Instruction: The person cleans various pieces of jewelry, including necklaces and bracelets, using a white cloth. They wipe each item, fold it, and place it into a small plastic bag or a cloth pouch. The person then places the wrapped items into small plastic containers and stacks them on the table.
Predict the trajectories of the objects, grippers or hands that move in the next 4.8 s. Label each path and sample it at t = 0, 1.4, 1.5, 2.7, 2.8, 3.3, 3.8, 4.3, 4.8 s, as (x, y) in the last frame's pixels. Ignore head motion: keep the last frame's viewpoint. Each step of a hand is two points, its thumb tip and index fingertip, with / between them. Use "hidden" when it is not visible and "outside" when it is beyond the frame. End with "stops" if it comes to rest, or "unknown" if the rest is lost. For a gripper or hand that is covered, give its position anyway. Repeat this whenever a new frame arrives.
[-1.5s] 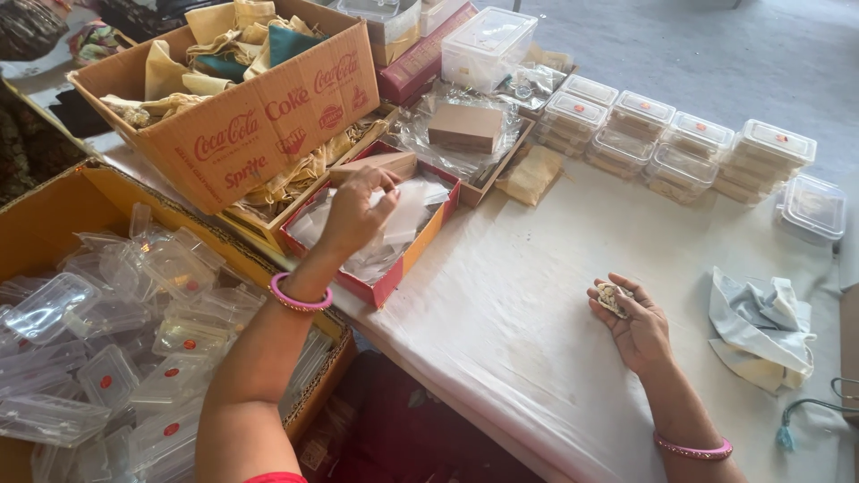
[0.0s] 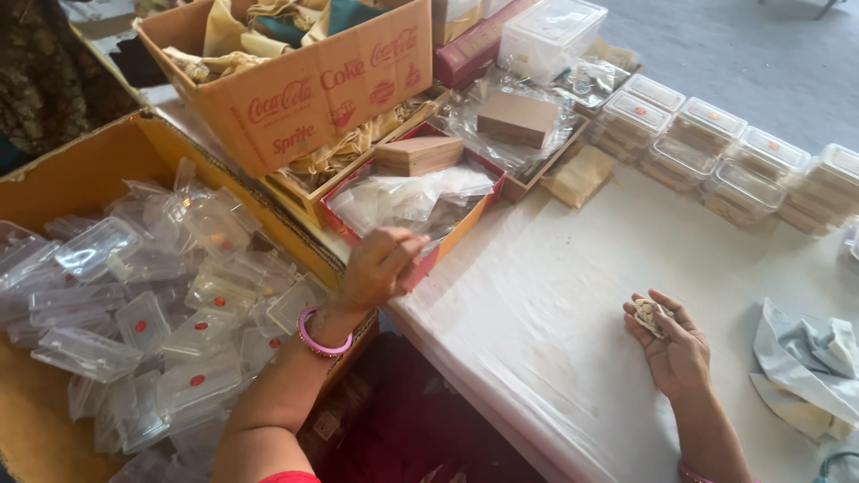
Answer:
cream bead necklace: (648, 317) (647, 318) (648, 317) (651, 318) (650, 318) (647, 318) (647, 318) (647, 319) (658, 332)
small clear plastic bag: hidden hidden hidden hidden hidden (392, 180) (399, 184) (632, 263) (656, 308)
left hand: (416, 252)/(423, 238) (412, 244)/(400, 208) (417, 240)/(402, 185) (395, 193)/(387, 176) (403, 203)/(394, 180) (379, 167)/(383, 167) (401, 179)/(382, 151) (624, 269)/(632, 258) (661, 311)/(662, 302)
right hand: (661, 311)/(652, 295) (661, 312)/(652, 295) (662, 312)/(652, 296) (663, 312)/(654, 296) (664, 312)/(653, 295) (662, 312)/(650, 296) (659, 312)/(648, 295) (662, 317)/(650, 299) (673, 316)/(664, 314)

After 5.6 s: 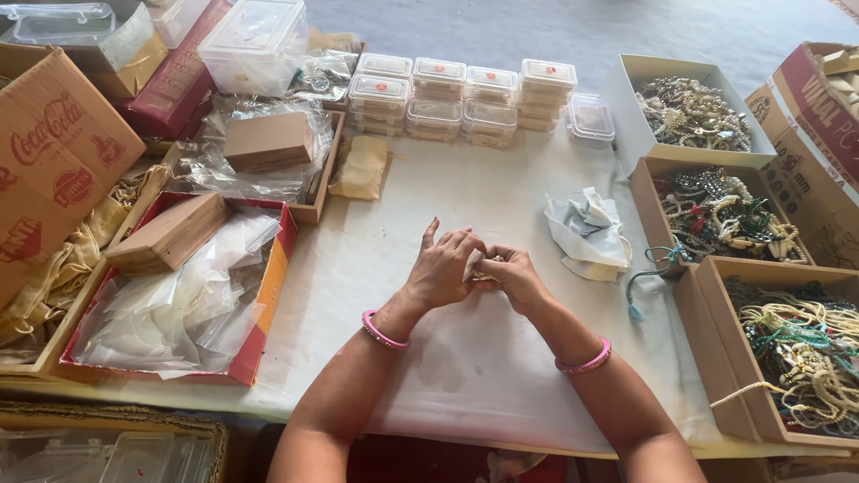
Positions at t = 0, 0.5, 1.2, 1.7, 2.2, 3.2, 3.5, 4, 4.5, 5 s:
cream bead necklace: (486, 271) (493, 279) (495, 244) (475, 254) (477, 267) (462, 248) (462, 250) (460, 245) (468, 246) (463, 262)
small clear plastic bag: (476, 262) (474, 273) (467, 257) (469, 259) (475, 265) (465, 251) (463, 253) (461, 248) (466, 248) (463, 263)
left hand: (477, 277)/(482, 247) (471, 280)/(486, 245) (479, 269)/(469, 245) (482, 270)/(473, 247) (488, 271)/(483, 250) (495, 268)/(480, 237) (484, 265)/(477, 237) (473, 254)/(469, 234) (475, 255)/(475, 238) (482, 263)/(483, 232)
right hand: (476, 259)/(477, 262) (483, 262)/(476, 257) (495, 244)/(492, 231) (470, 263)/(463, 255) (462, 260)/(457, 253) (473, 253)/(471, 247) (458, 261)/(454, 246) (494, 254)/(491, 241) (480, 258)/(482, 244) (463, 257)/(453, 255)

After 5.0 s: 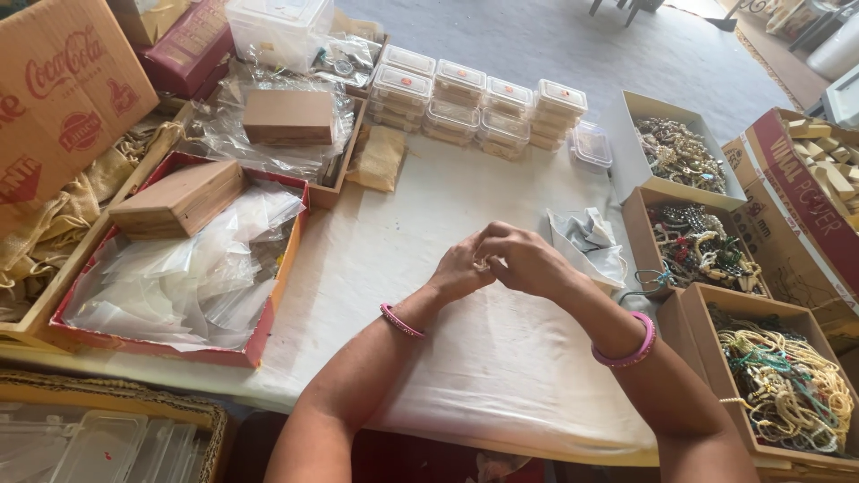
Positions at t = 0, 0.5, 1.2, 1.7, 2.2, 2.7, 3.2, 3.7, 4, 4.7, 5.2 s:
cream bead necklace: (481, 263) (479, 260) (488, 251) (497, 253) (496, 254) (494, 254) (504, 243) (489, 247) hidden hidden hidden
small clear plastic bag: (481, 264) (479, 263) (488, 254) (499, 251) (497, 253) (494, 254) (505, 242) (488, 245) hidden hidden hidden
beige cloth pouch: hidden hidden hidden hidden hidden (202, 31) (449, 203) (458, 209) (474, 221) (465, 219) (465, 224)
left hand: (496, 267)/(497, 238) (481, 278)/(492, 235) (495, 253)/(486, 234) (431, 112)/(423, 94) outside outside (465, 233)/(456, 232) (464, 239)/(467, 233) (478, 253)/(488, 233) (464, 253)/(479, 238) (424, 233)/(440, 221)
right hand: (486, 257)/(478, 254) (494, 265)/(488, 257) (503, 238)/(502, 226) (515, 239)/(515, 236) (514, 240)/(513, 237) (514, 244)/(511, 243) (524, 240)/(532, 228) (509, 245)/(504, 238) (495, 250)/(501, 246) (459, 266)/(459, 241) (473, 271)/(476, 228)

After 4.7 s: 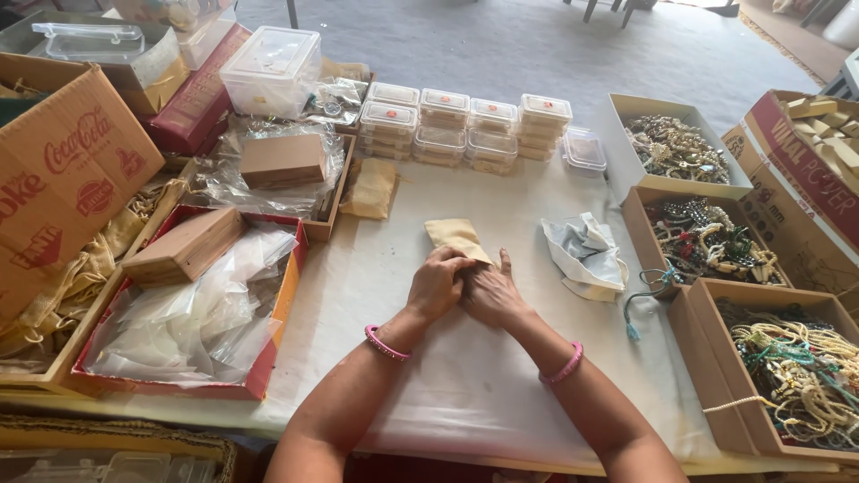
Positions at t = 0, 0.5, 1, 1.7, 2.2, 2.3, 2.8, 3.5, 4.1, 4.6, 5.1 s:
beige cloth pouch: (458, 243) (458, 248) (460, 258) (456, 273) (453, 270) (453, 265) (473, 285) (467, 302) (472, 264) (468, 268) (478, 247)
left hand: (459, 276)/(473, 260) (420, 260)/(435, 247) (442, 281)/(446, 268) (445, 317)/(448, 296) (449, 283)/(440, 277) (450, 273)/(442, 267) (467, 299)/(448, 289) (459, 300)/(453, 279) (172, 374)/(146, 359) outside (283, 341)/(213, 265)
right hand: (458, 290)/(456, 264) (469, 294)/(468, 251) (472, 289)/(475, 272) (493, 294)/(493, 288) (475, 307)/(458, 287) (467, 297)/(463, 285) (480, 275)/(472, 271) (471, 287)/(472, 275) (476, 256)/(482, 253) (474, 259)/(483, 254) (488, 256)/(481, 251)

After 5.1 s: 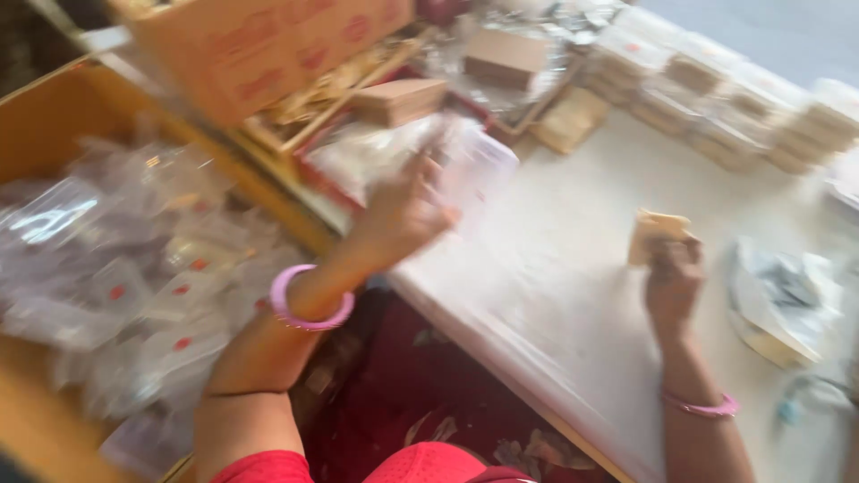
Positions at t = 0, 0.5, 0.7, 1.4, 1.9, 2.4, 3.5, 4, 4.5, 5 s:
beige cloth pouch: (658, 237) (681, 239) (696, 238) (743, 250) (637, 246) (643, 251) hidden hidden hidden hidden
small clear lidded plastic container: (472, 168) (642, 219) (649, 230) (654, 248) (648, 245) (655, 251) (651, 249) (651, 247) (727, 101) (704, 83)
left hand: (450, 213)/(434, 124) (654, 225)/(636, 186) (618, 221)/(605, 206) (631, 264)/(642, 206) (611, 283)/(643, 215) (636, 277)/(642, 239) (619, 280)/(627, 248) (639, 263)/(646, 227) (639, 301)/(657, 264) (640, 298)/(649, 269)
right hand: (663, 252)/(659, 244) (639, 269)/(671, 239) (665, 271)/(682, 240) (707, 260)/(715, 250) (660, 266)/(656, 250) (648, 273)/(646, 263) (642, 275)/(653, 267) (657, 271)/(672, 245) (729, 128)/(755, 100) (700, 100)/(713, 89)

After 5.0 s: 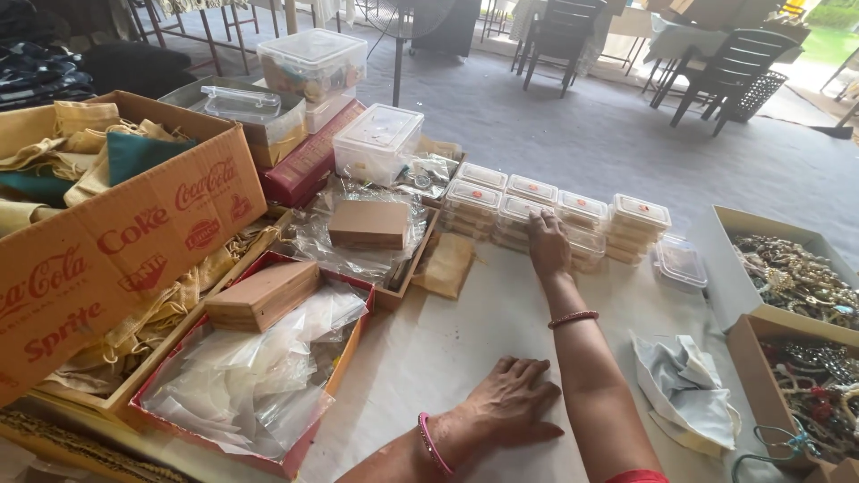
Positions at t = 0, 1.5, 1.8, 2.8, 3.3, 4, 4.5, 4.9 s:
silver multi-strand necklace: hidden hidden outside (741, 376) (543, 420) (509, 398) (536, 406) (522, 362)
left hand: (557, 435)/(552, 395) (536, 430)/(539, 391) (535, 431)/(540, 392) (539, 368)/(534, 343) (541, 426)/(525, 396) (519, 380)/(502, 359) (538, 348)/(538, 347) (420, 292)/(420, 284)
right hand: (528, 223)/(533, 212) outside outside outside (630, 382)/(656, 351) (532, 422)/(541, 416) (532, 419)/(550, 368) (630, 414)/(617, 403)

